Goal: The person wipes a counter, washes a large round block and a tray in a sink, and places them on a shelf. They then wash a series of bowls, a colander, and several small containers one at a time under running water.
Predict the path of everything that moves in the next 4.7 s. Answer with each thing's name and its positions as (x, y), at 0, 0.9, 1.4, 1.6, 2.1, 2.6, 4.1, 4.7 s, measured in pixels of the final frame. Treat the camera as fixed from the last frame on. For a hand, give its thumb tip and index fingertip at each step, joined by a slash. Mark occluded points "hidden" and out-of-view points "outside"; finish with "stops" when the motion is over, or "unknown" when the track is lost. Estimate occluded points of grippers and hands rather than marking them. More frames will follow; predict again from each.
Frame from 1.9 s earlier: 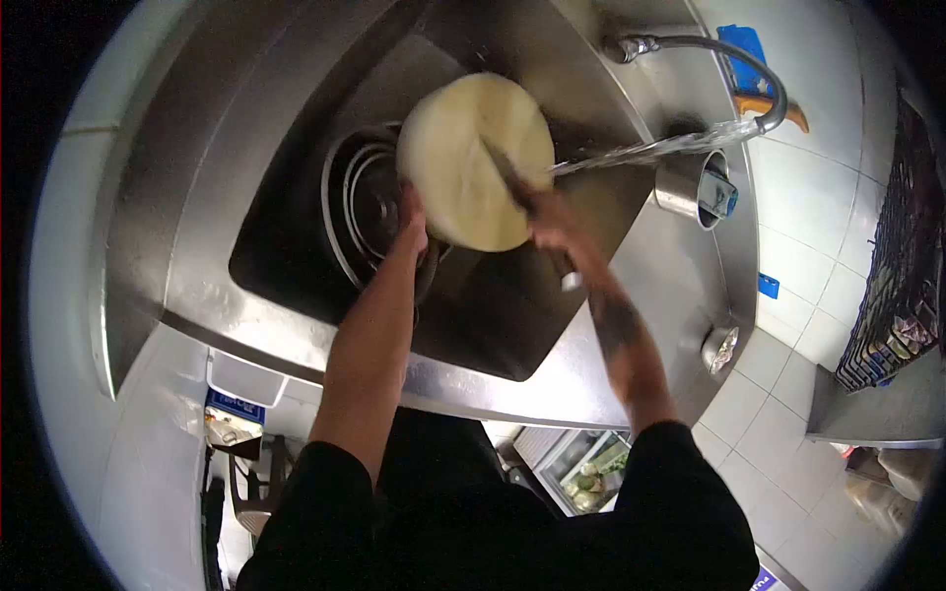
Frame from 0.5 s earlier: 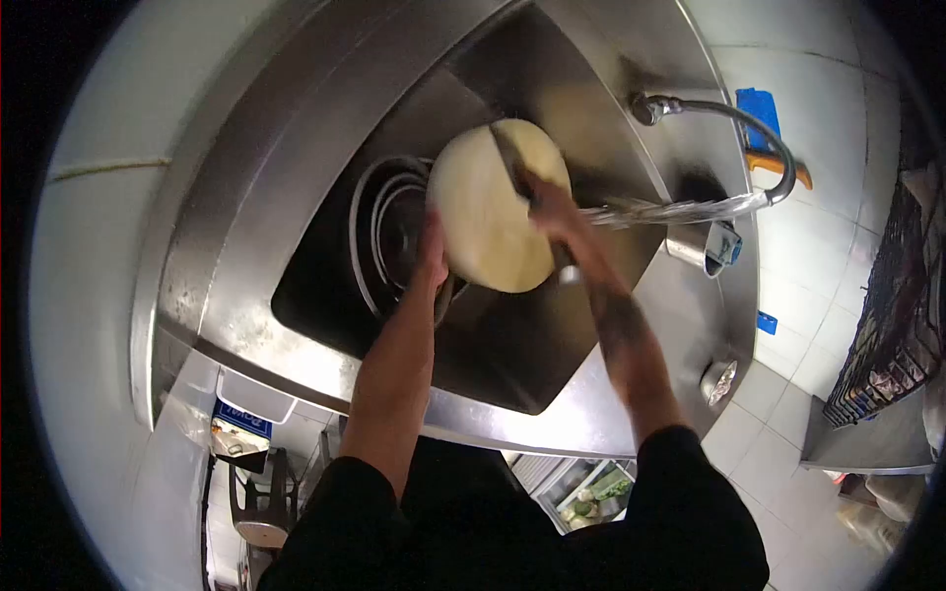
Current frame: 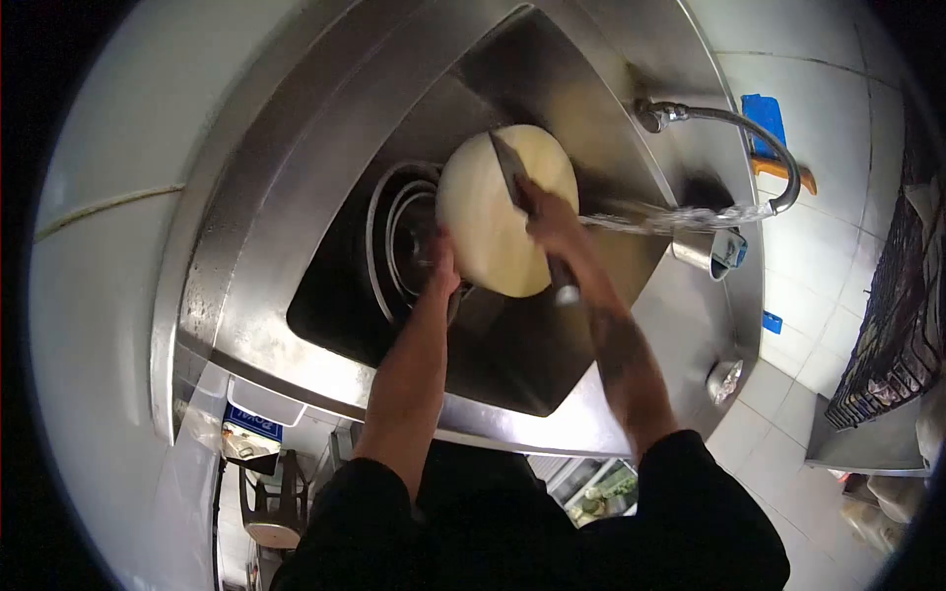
round cream chopping block: (506, 211) (516, 209) (511, 207) (511, 208) (507, 209) (508, 208) (522, 210) (533, 217)
steel cleaver: (525, 199) (555, 221) (554, 222) (559, 212) (553, 181) (555, 183) (541, 323) (539, 313)
left hand: (443, 219)/(455, 217) (472, 213)/(456, 214) (455, 212)/(447, 217) (453, 211)/(446, 216) (452, 211)/(444, 216) (456, 211)/(445, 215) (477, 214)/(448, 219) (481, 214)/(473, 213)
right hand: (533, 224)/(522, 177) (545, 236)/(554, 207) (543, 247)/(550, 212) (550, 231)/(556, 203) (546, 202)/(551, 167) (553, 201)/(555, 169) (552, 332)/(555, 300) (542, 322)/(553, 293)

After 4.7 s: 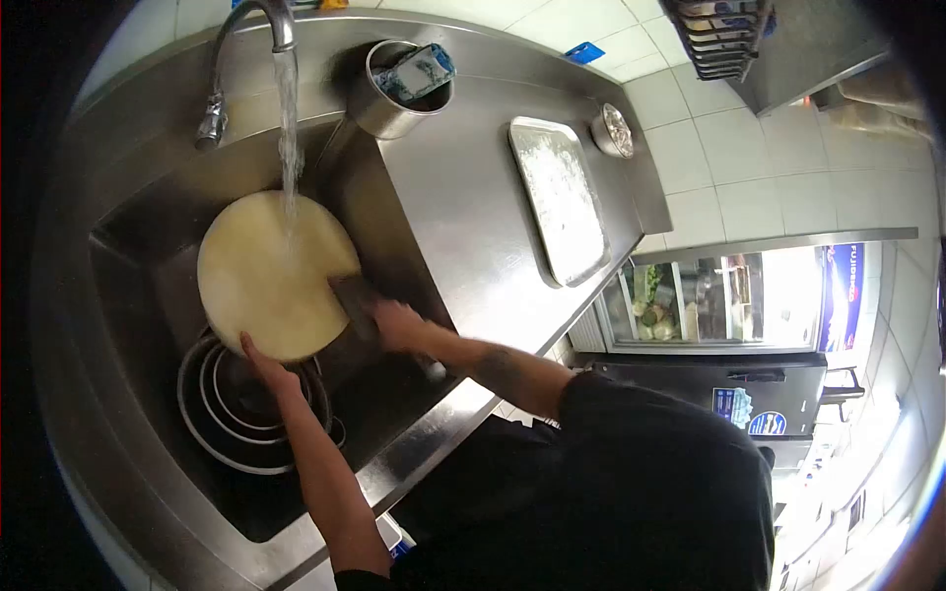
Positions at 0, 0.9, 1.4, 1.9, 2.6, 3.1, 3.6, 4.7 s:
steel cleaver: (368, 315) (332, 294) (336, 323) (335, 321) (313, 336) (342, 365) (356, 362) (359, 309)
left hand: (244, 334)/(253, 328) (239, 333)/(246, 350) (236, 354)/(246, 337) (237, 351)/(254, 340) (233, 355)/(250, 343) (238, 354)/(256, 342) (238, 350)/(250, 340) (243, 287)/(231, 285)
right hand: (377, 318)/(359, 290) (340, 303)/(312, 277) (350, 327)/(313, 312) (356, 328)/(313, 312) (324, 341)/(289, 322) (364, 366)/(314, 358) (365, 360)/(321, 347) (398, 321)/(356, 299)

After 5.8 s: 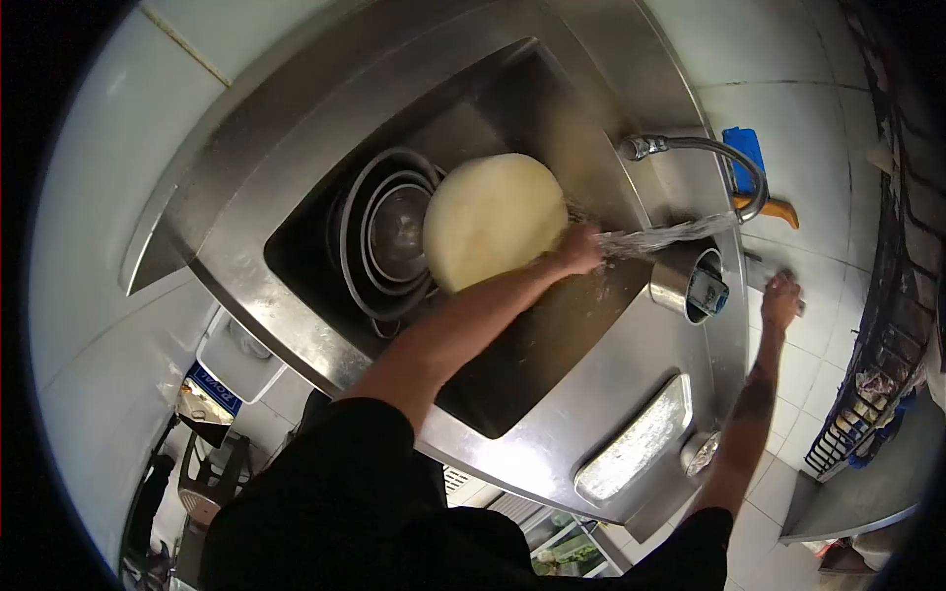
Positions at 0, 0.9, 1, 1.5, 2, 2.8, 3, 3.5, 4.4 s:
round cream chopping block: (494, 222) (496, 235) (493, 234) (507, 234) (518, 306) (667, 517) (663, 512) (644, 519) (716, 489)
left hand: (596, 244)/(589, 241) (520, 167)/(522, 170) (516, 164)/(521, 165) (474, 154)/(478, 161) (457, 227)/(472, 244) (653, 491)/(643, 485) (676, 494)/(667, 492) (667, 487)/(665, 482) (637, 483)/(642, 477)
right hand: (770, 278)/(775, 274) (518, 288)/(514, 280) (519, 288)/(520, 279) (605, 276)/(590, 263) (618, 368)/(651, 337) outside/(686, 588) (662, 587)/(678, 582) (664, 558)/(671, 563) (727, 503)/(735, 503)

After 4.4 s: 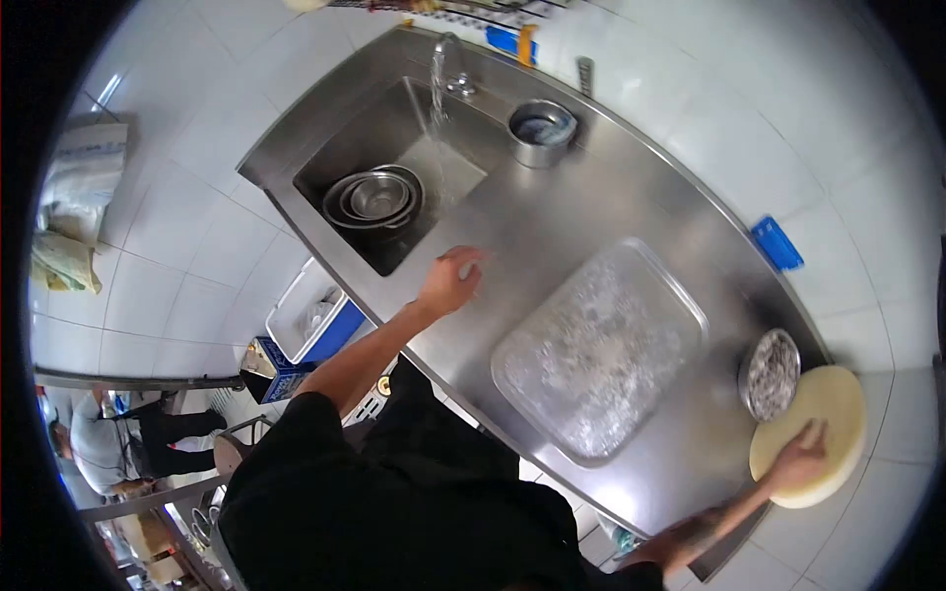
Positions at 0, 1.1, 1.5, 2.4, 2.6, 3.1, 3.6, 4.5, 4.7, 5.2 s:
round cream chopping block: (811, 437) (814, 418) stops
rectangular metal tray: (600, 352) (600, 352) (600, 352) (415, 230) (352, 196) (391, 180) (418, 191) stops
pale green cloth: hidden outside (471, 382) (537, 502) (521, 489) (571, 495) (689, 443) (411, 137) (399, 75) (282, 202)
left hand: (476, 266)/(483, 257) (321, 172)/(326, 171) (415, 219)/(422, 226) (322, 209)/(322, 207) (278, 196)/(275, 199) (329, 141)/(336, 146) (270, 300)/(270, 306) (284, 338)/(288, 342) (263, 372)/(271, 377) (259, 358)/(265, 360)
right hand: (811, 417)/(833, 417) outside (516, 401)/(524, 351) (566, 516)/(578, 489) (549, 504)/(564, 466) (595, 503)/(594, 477) (700, 420)/(710, 445) (399, 102)/(398, 102) (369, 56)/(376, 54) (264, 198)/(271, 188)

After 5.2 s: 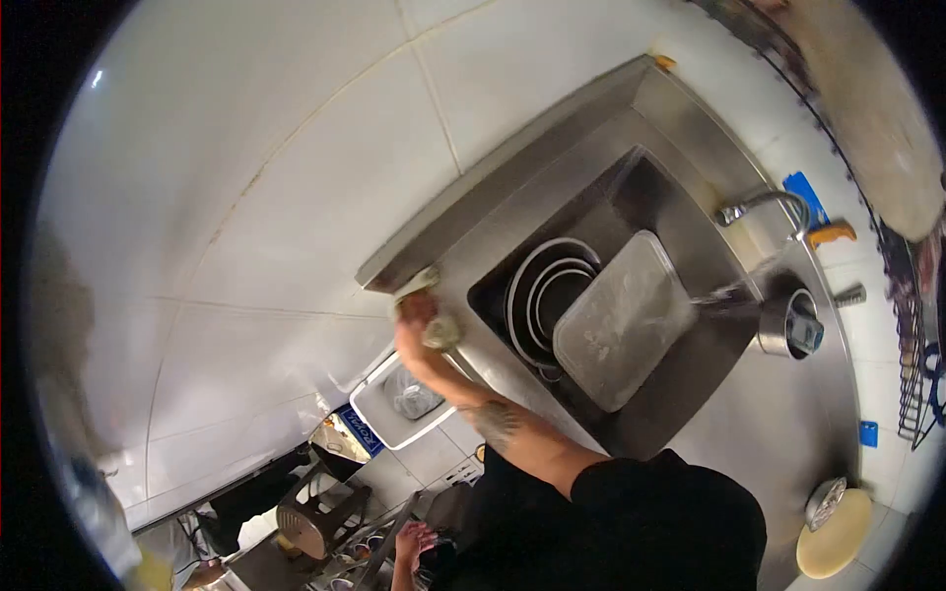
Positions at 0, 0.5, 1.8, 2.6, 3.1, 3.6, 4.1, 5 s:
pale green cloth: (427, 309) (538, 326) (715, 279) (676, 404) (684, 435) (685, 434) (728, 437) (919, 341)
plastic bag of cream-colored food: (872, 118) (872, 118) (872, 118) (872, 118) hidden (815, 32) (855, 97) (855, 97)
left hand: (418, 524)/(424, 522) (457, 509)/(458, 507) (753, 281)/(747, 273) (816, 264)/(821, 162) unknown
right hand: (401, 307)/(412, 288) (609, 306)/(606, 307) (743, 273)/(733, 267) (714, 404)/(707, 404) (725, 436)/(722, 431) (727, 441)/(720, 436) (767, 447)/(757, 439) (708, 411)/(696, 410)

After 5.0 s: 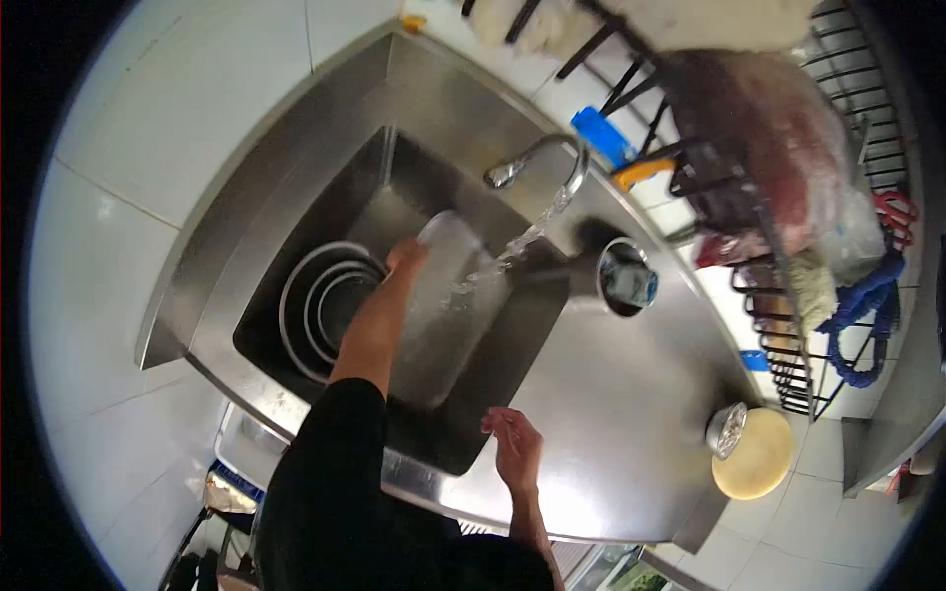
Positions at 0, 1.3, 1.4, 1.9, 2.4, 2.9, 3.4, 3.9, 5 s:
rectangular metal tray: (440, 310) (475, 284) (474, 291) (467, 280) (443, 273) (422, 261) (405, 240) (425, 259) (551, 357)
left hand: (427, 243)/(413, 240) (454, 271)/(432, 250) (440, 285)/(420, 276) (476, 292)/(447, 284) (464, 181)/(445, 136) (342, 205)/(339, 212) (285, 236)/(290, 247) (373, 145)/(356, 136) (362, 440)/(362, 420)
right hand: (503, 412)/(491, 412) (509, 347)/(505, 339) (505, 349)/(505, 343) (501, 329)/(502, 323) (506, 266)/(510, 266) (493, 225)/(512, 219) (480, 274)/(508, 260) (499, 332)/(495, 329) (594, 477)/(594, 462)

